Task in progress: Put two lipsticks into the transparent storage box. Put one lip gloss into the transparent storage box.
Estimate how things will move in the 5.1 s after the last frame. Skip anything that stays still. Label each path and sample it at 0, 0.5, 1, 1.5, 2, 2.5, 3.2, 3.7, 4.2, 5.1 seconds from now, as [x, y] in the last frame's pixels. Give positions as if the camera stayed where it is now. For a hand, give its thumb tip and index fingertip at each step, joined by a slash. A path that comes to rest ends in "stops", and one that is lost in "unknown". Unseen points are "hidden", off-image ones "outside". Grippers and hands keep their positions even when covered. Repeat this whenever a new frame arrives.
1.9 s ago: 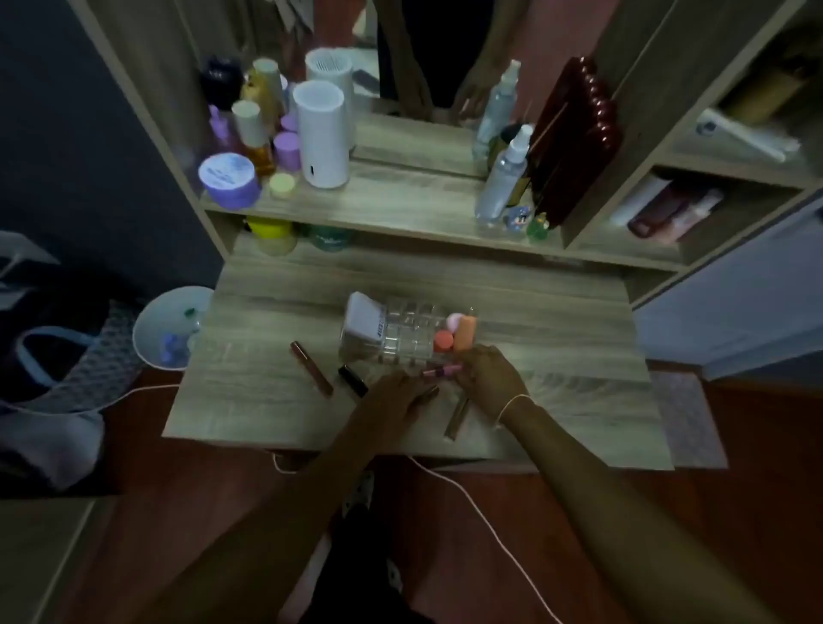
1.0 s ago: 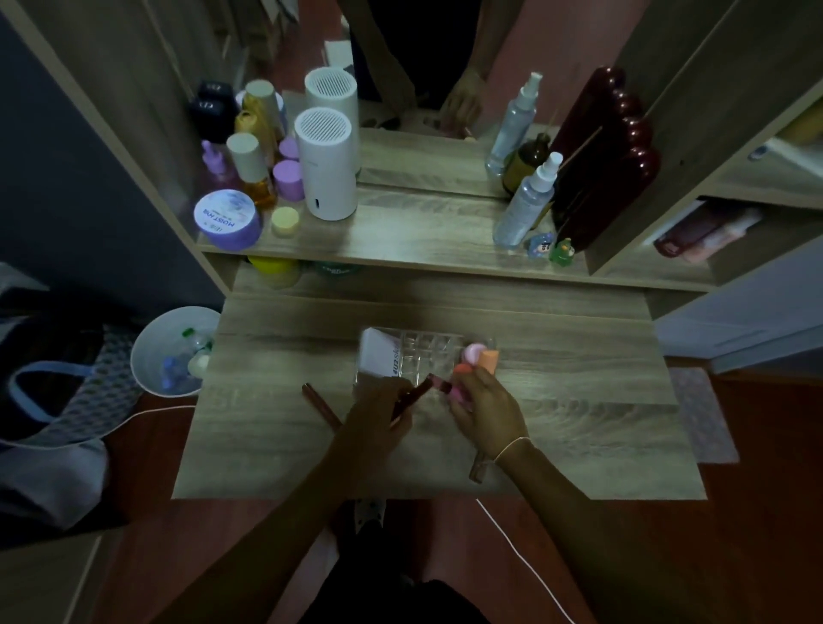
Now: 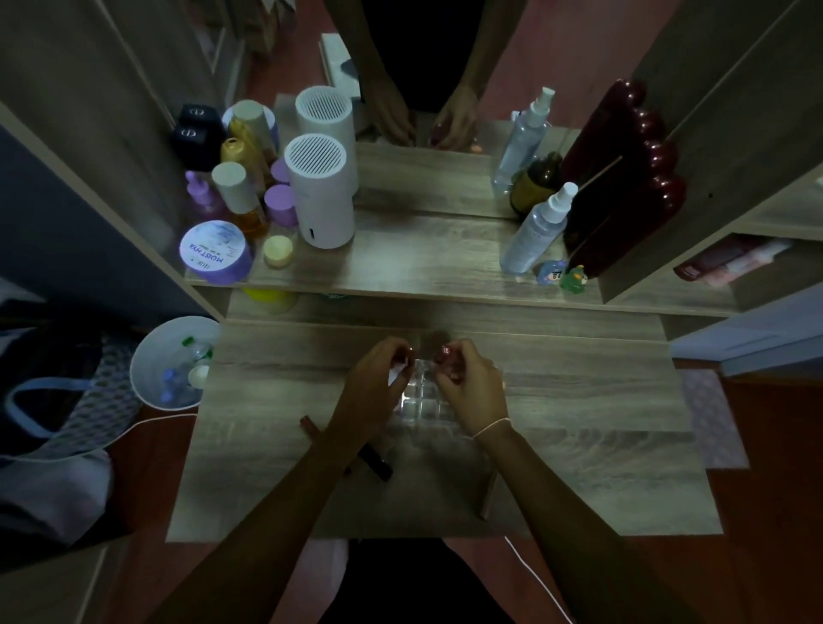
reddish-brown lip gloss tube: [312, 430] [312, 430] [312, 430] [312, 430] hidden hidden [334, 435] [385, 396] [403, 388] [406, 389]
beige lip gloss with silver cap: [490, 494] [490, 494] [490, 494] [490, 494] [495, 490] [500, 485] [472, 511] [472, 427] [475, 364] [457, 371]
left hand: [412, 368]/[413, 363] [409, 370]/[409, 355] [410, 371]/[412, 348] [412, 380]/[406, 352] [368, 421]/[354, 397] [340, 453]/[321, 432] [352, 449]/[340, 410] [403, 388]/[396, 372] [414, 388]/[412, 382] [415, 396]/[408, 378]
right hand: [433, 370]/[441, 358] [436, 380]/[436, 365] [435, 380]/[439, 359] [436, 385]/[448, 353] [452, 434]/[458, 404] [484, 489]/[511, 462] [459, 505]/[464, 451] [466, 417]/[487, 380] [462, 373]/[468, 361] [456, 384]/[459, 352]

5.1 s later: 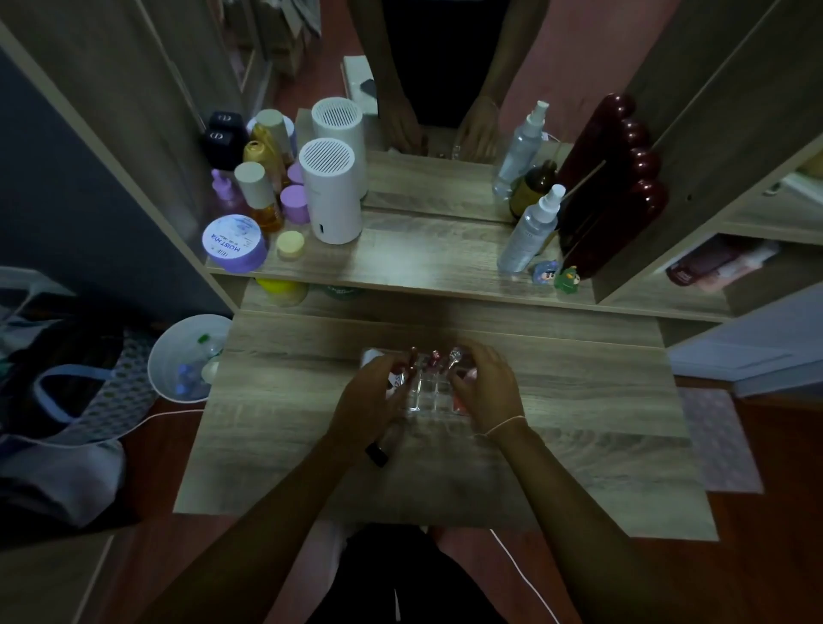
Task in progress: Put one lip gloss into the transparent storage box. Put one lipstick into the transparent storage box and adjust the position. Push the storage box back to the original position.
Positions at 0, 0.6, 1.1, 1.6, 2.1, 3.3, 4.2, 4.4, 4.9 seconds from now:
black lipstick: [377, 454] [388, 426] [419, 427] [431, 386] stops
left hand: [412, 384]/[407, 368] [345, 386]/[349, 357] [369, 446]/[349, 399] [389, 462]/[383, 415] [390, 464]/[382, 419] [403, 457]/[398, 416] [390, 443]/[360, 409] [390, 433]/[358, 407] [388, 434]/[355, 395]
right hand: [452, 375]/[456, 345] [380, 431]/[387, 412] [414, 434]/[422, 428] [433, 395]/[439, 383] [437, 396]/[434, 381] [452, 413]/[449, 393] [457, 449]/[492, 412] stops

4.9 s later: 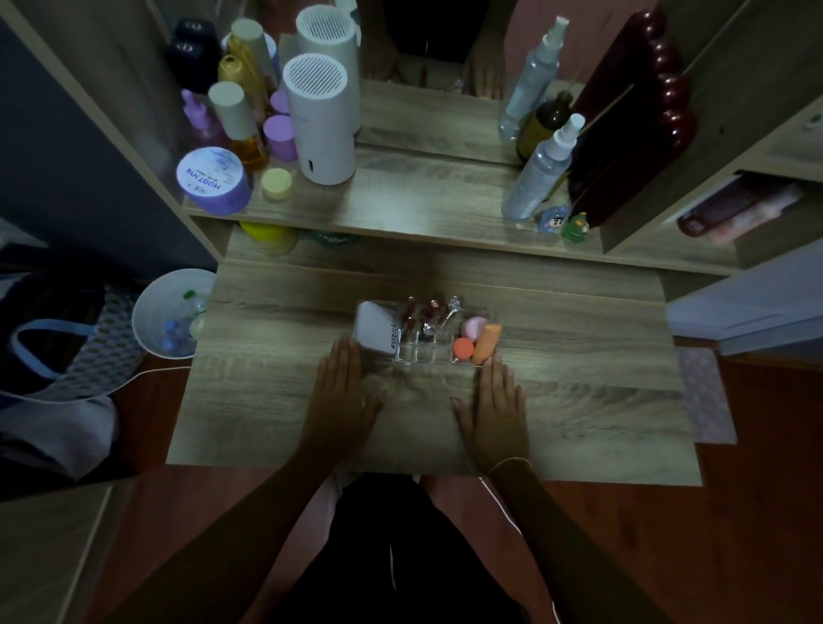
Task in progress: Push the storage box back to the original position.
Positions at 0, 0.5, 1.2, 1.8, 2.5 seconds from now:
transparent storage box: [427, 335] [445, 336] [540, 334] [579, 317] [581, 318]
left hand: [384, 387]/[350, 348] [398, 389]/[374, 347] [502, 385]/[477, 336] [542, 365]/[523, 319] [536, 376]/[511, 332]
right hand: [456, 400]/[489, 363] [475, 390]/[512, 358] [569, 387]/[600, 355] [607, 368]/[633, 337] [613, 384]/[644, 356]

